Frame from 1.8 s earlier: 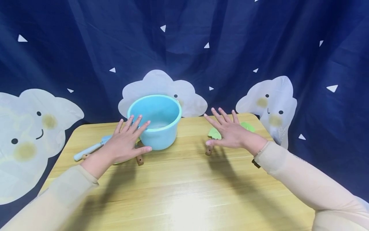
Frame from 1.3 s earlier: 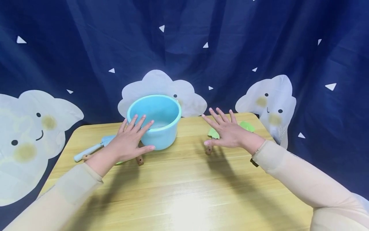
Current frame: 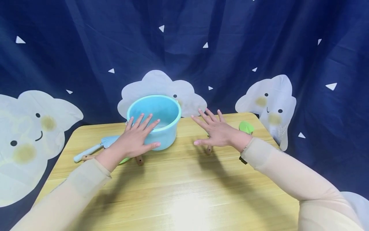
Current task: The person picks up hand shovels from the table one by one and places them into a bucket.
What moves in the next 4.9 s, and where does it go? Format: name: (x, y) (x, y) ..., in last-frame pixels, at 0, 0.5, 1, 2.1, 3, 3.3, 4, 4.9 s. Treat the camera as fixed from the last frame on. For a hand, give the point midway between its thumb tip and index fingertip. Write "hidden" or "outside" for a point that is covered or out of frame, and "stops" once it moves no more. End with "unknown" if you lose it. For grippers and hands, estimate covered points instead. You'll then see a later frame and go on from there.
right hand: (192, 129) (184, 129) (176, 128) (168, 124) (164, 128) (166, 129) (168, 130) (174, 133)

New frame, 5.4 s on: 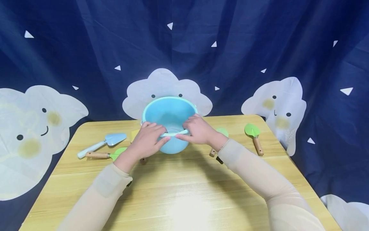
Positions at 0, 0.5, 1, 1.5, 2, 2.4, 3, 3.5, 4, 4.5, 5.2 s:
light blue plastic bucket: (170, 124) (173, 125) (176, 126) (178, 127) (179, 128) stops
left hand: (166, 138) (169, 139) (171, 140) (174, 141) (174, 143) (175, 144) (175, 145) (175, 146) (175, 146) (176, 146) (174, 140)
right hand: (182, 135) (185, 137) (188, 138) (190, 139) (192, 141) (192, 142) stops

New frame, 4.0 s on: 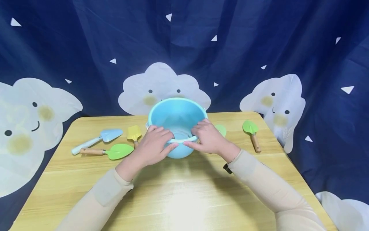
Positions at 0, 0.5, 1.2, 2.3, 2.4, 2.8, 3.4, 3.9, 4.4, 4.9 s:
left hand: (173, 144) (174, 144) (172, 138) (145, 125) (142, 125) (132, 128) (116, 130) (107, 129) (97, 130) (93, 134)

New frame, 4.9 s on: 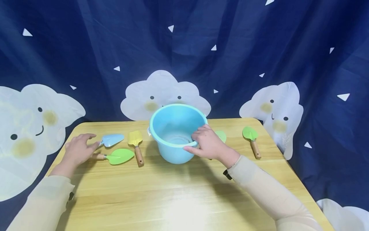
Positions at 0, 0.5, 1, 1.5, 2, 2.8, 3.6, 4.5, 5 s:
light blue hand shovel: (101, 143) (101, 143) (101, 142) (101, 143) (102, 142) (103, 140) (105, 135) (109, 126) (116, 123)
left hand: (95, 138) (95, 142) (93, 146) (92, 149) unknown

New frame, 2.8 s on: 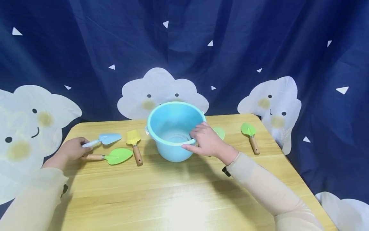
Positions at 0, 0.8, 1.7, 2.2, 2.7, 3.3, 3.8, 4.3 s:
light blue hand shovel: (97, 142) (99, 136) (103, 127) (107, 124) (105, 120) (109, 114) (112, 105) (118, 98)
left hand: (88, 148) (88, 140) (97, 124) (101, 119) (99, 115) (103, 107) (107, 97) (113, 91)

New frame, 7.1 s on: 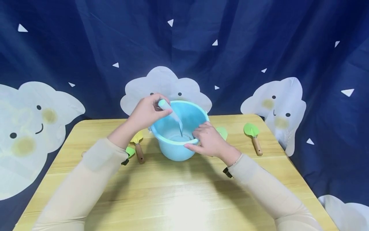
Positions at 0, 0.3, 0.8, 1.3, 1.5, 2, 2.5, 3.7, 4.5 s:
light blue hand shovel: hidden (175, 120) (179, 124) (182, 125) (183, 127) (186, 127) (186, 127) (179, 134) (179, 136)

